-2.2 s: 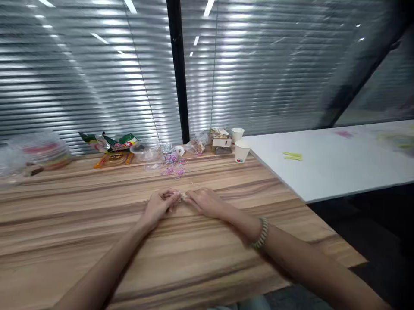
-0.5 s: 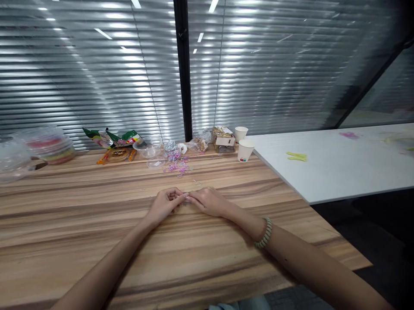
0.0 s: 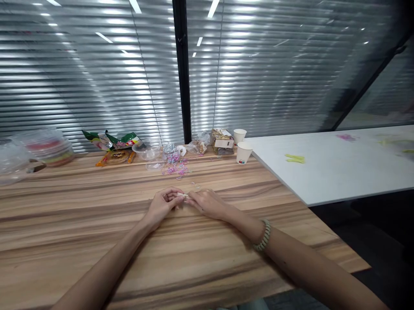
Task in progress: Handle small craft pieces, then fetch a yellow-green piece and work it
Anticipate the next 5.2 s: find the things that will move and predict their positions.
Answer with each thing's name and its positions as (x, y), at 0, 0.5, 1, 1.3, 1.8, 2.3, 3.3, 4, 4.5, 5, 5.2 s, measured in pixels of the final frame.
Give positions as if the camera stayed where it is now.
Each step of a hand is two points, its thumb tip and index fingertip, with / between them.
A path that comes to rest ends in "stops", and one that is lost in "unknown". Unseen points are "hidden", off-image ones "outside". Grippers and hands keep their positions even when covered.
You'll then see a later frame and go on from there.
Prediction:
small beige craft strip: (182, 196) (184, 194) (189, 191) (187, 191) (184, 191) (185, 194) (187, 189) (186, 202) (190, 183) (186, 197) (184, 192)
left hand: (185, 197)/(183, 195) (186, 196)/(180, 194) (191, 203)/(196, 202) (187, 198)/(188, 202) (175, 188)/(174, 198) (178, 199)/(182, 198) (186, 204)/(190, 205) (185, 198)/(184, 202) (186, 202)/(190, 189) (187, 202)/(190, 192) (179, 196)/(183, 195)
right hand: (188, 202)/(190, 198) (190, 199)/(190, 198) (192, 193)/(192, 198) (191, 193)/(191, 197) (187, 192)/(189, 203) (191, 198)/(195, 206) (192, 191)/(194, 199) (189, 205)/(193, 213) (192, 186)/(192, 196) (185, 201)/(185, 207) (189, 193)/(188, 200)

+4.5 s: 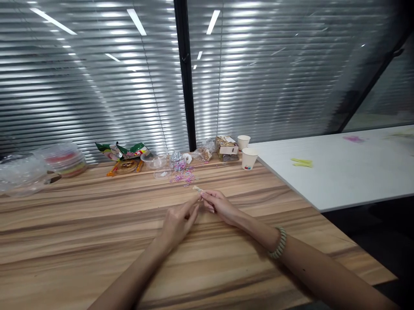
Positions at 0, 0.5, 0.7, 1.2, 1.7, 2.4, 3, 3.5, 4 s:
small beige craft strip: (199, 190) (195, 204) (193, 199) (198, 204) (180, 196) hidden hidden hidden hidden
left hand: (195, 209)/(199, 195) (196, 209)/(199, 199) (188, 203)/(191, 202) (193, 212)/(201, 204) (182, 199)/(181, 199) (179, 201)/(182, 206) (184, 203)/(181, 209) (172, 194)/(171, 201) (182, 198)/(180, 206)
right hand: (201, 193)/(201, 202) (195, 208)/(194, 214) (198, 200)/(197, 207) (196, 209)/(200, 217) (196, 211)/(195, 215) (196, 213)/(196, 215) (202, 196)/(201, 198) (199, 202)/(197, 195) (203, 198)/(201, 199)

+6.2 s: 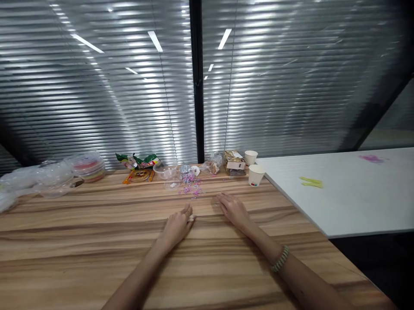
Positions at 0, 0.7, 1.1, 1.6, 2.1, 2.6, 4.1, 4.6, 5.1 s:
small beige craft strip: (191, 218) (189, 209) (193, 212) (192, 211) (195, 220) (193, 217) (193, 212) (202, 220) (206, 218)
left hand: (194, 217)/(194, 207) (197, 213)/(199, 209) (200, 213)/(202, 215) (199, 212)/(198, 219) (207, 222)/(206, 223) (204, 220)/(201, 223) (196, 210)/(197, 216) (197, 222)/(204, 220) (199, 222)/(205, 219)
right hand: (221, 204)/(215, 199) (222, 203)/(217, 196) (219, 205)/(218, 205) (210, 208)/(211, 211) (204, 218)/(205, 219) (207, 228)/(202, 232) (202, 220)/(206, 226) (204, 214)/(209, 224) (207, 212)/(210, 222)

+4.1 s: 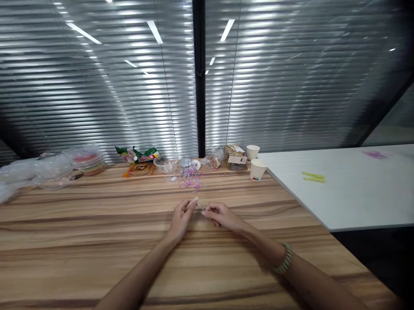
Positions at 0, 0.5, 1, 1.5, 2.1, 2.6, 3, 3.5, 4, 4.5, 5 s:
small beige craft strip: (195, 203) (204, 211) (207, 210) (201, 212) (190, 203) (185, 201) (185, 201) (160, 219) outside outside hidden
left hand: (197, 202)/(198, 208) (197, 214)/(205, 212) (200, 215)/(206, 211) (197, 214)/(200, 218) (193, 201)/(194, 202) (189, 198)/(191, 200) (188, 200)/(189, 196) (169, 214)/(168, 207) (12, 236)/(6, 241) (185, 222)/(191, 207) (204, 200)/(202, 190)
right hand: (203, 212)/(207, 218) (205, 207)/(210, 216) (207, 205)/(211, 215) (206, 213)/(207, 223) (204, 208)/(198, 202) (206, 209)/(200, 206) (206, 210)/(201, 212) (206, 213)/(201, 213) (206, 214)/(201, 214) (206, 210)/(202, 211) (228, 189)/(224, 193)

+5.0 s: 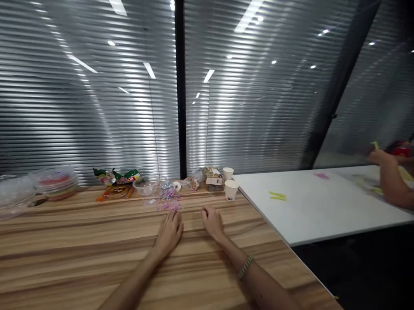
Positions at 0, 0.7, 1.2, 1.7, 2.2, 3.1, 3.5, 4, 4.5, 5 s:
yellow-green craft strips: (278, 196) (278, 196) (272, 201) (244, 209) (186, 217) (186, 225) (183, 226) (187, 218) stops
left hand: (181, 224)/(180, 214) (173, 220)/(175, 216) (176, 219)/(176, 216) (173, 218)/(174, 214) (183, 223)/(185, 217) (185, 221)/(186, 219) (185, 221)/(187, 220) (184, 224)/(182, 222) (185, 222)/(186, 224) (186, 223)/(187, 223)
right hand: (204, 212)/(200, 216) (279, 206)/(278, 197) (278, 205)/(279, 204) (254, 214)/(252, 214) (185, 220)/(185, 214) (185, 228)/(181, 228) (185, 229)/(182, 222) (192, 222)/(190, 222) (189, 221)/(188, 224) (186, 225)/(184, 224)

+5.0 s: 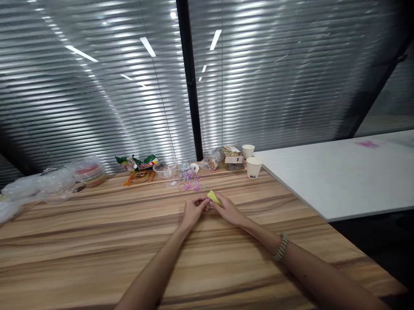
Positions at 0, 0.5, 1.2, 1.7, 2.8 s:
yellow-green craft strips: (213, 197) (220, 189) (209, 197) stops
left hand: (210, 200)/(211, 200) (216, 204)/(219, 210) (209, 200)/(207, 190) (213, 203)/(213, 199) (207, 197)/(209, 203)
right hand: (210, 202)/(208, 201) (218, 194)/(217, 196) (212, 202)/(207, 201) (215, 203)/(210, 202) (215, 202)/(213, 204)

